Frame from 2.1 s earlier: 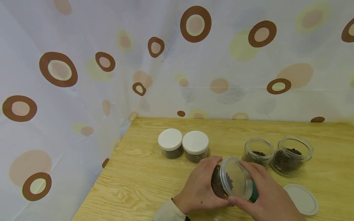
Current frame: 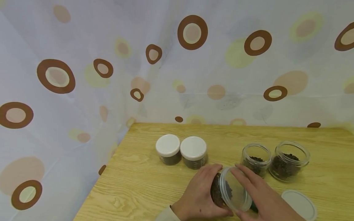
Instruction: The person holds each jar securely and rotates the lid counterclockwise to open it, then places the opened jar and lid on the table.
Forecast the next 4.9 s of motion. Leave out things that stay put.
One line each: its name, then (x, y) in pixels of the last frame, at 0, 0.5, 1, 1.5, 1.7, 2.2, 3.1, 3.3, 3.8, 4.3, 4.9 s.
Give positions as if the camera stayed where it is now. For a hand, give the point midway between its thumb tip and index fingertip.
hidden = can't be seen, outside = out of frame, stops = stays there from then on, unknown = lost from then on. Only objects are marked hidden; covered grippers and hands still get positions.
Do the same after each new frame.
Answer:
clear jar of coffee beans: (222, 190) (221, 189) (222, 188) (222, 190) (221, 190) (221, 187) (222, 190) (223, 190) (225, 192) (225, 180) (226, 168)
translucent plastic lid: (236, 190) (236, 189) (236, 187) (236, 190) (236, 190) (236, 187) (237, 189) (239, 190) (244, 192) (252, 186) (257, 191)
left hand: (230, 185) (230, 185) (231, 184) (230, 186) (230, 186) (229, 184) (231, 185) (232, 186) (234, 189) (231, 177) (230, 163)
right hand: (232, 183) (233, 184) (237, 175) (232, 184) (232, 184) (238, 174) (231, 184) (233, 185) (240, 188) (245, 183) (250, 186)

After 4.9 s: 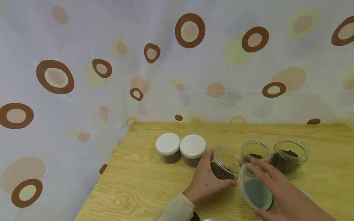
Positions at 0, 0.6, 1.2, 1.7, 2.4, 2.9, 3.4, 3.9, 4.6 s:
clear jar of coffee beans: (225, 165) (227, 156) (227, 155) (224, 154) stops
translucent plastic lid: (256, 187) (257, 188) (256, 190) (258, 192) (260, 193) (262, 194) (256, 191) (232, 191) (222, 187)
left hand: (229, 161) (230, 152) (228, 155) (224, 157) (219, 159) (229, 172) (221, 176) (206, 179) (206, 178)
right hand: (248, 183) (250, 184) (248, 186) (249, 187) (252, 187) (253, 188) (248, 187) (227, 188) (219, 185)

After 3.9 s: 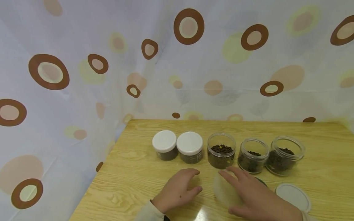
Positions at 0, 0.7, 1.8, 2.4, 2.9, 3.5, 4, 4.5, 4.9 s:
translucent plastic lid: (230, 189) (219, 185) (224, 187) stops
small labeled jar with dark contents: (191, 156) (191, 156) (191, 156) (191, 156) (191, 156) (195, 156) (196, 155) (200, 149) (200, 152)
white ribbed screw lid: (189, 142) (189, 142) (189, 142) (189, 142) (189, 142) (193, 142) (194, 140) (193, 136) (191, 136)
left hand: (204, 177) (203, 175) (201, 173) (198, 150) (197, 141) (197, 143) (197, 141) (198, 135) (195, 136)
right hand: (224, 185) (217, 183) (232, 170) (250, 164) (258, 167) (259, 170) (258, 171) (255, 171) (254, 171)

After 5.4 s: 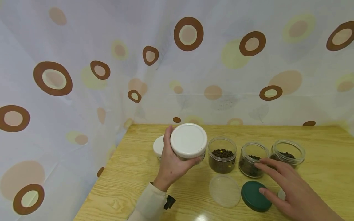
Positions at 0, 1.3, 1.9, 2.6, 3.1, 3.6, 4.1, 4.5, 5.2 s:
small labeled jar with dark contents: (194, 158) (194, 168) (212, 176) (222, 187) (221, 187) (219, 187) stops
white ribbed screw lid: (189, 140) (204, 156) (225, 170) (235, 184) (237, 185) (234, 184) stops
left hand: (191, 140) (208, 156) (227, 169) (235, 180) (231, 181) (228, 180) (230, 183) (228, 184) (228, 179)
right hand: (256, 175) (252, 175) (253, 175) (237, 180) (233, 179) (229, 175) (231, 180) (231, 183) (231, 179)

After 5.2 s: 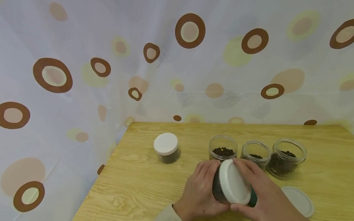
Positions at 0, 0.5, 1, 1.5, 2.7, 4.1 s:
small labeled jar with dark contents: (219, 185) (218, 186) (214, 189) (216, 184) (215, 186) (212, 184)
white ribbed screw lid: (235, 182) (234, 184) (231, 187) (229, 181) (230, 183) (227, 179)

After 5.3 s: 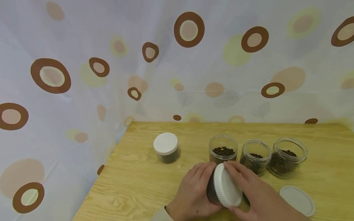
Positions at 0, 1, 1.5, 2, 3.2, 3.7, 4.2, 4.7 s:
small labeled jar with dark contents: (213, 187) (215, 188) (215, 187) (219, 190) (218, 187) (217, 189) (218, 188) (221, 190)
white ribbed screw lid: (228, 185) (230, 186) (231, 184) (235, 188) (232, 185) (233, 187) (234, 185) (236, 187)
right hand: (226, 182) (229, 180) (234, 174) (235, 174) (236, 175) (233, 180) (236, 179) (236, 176)

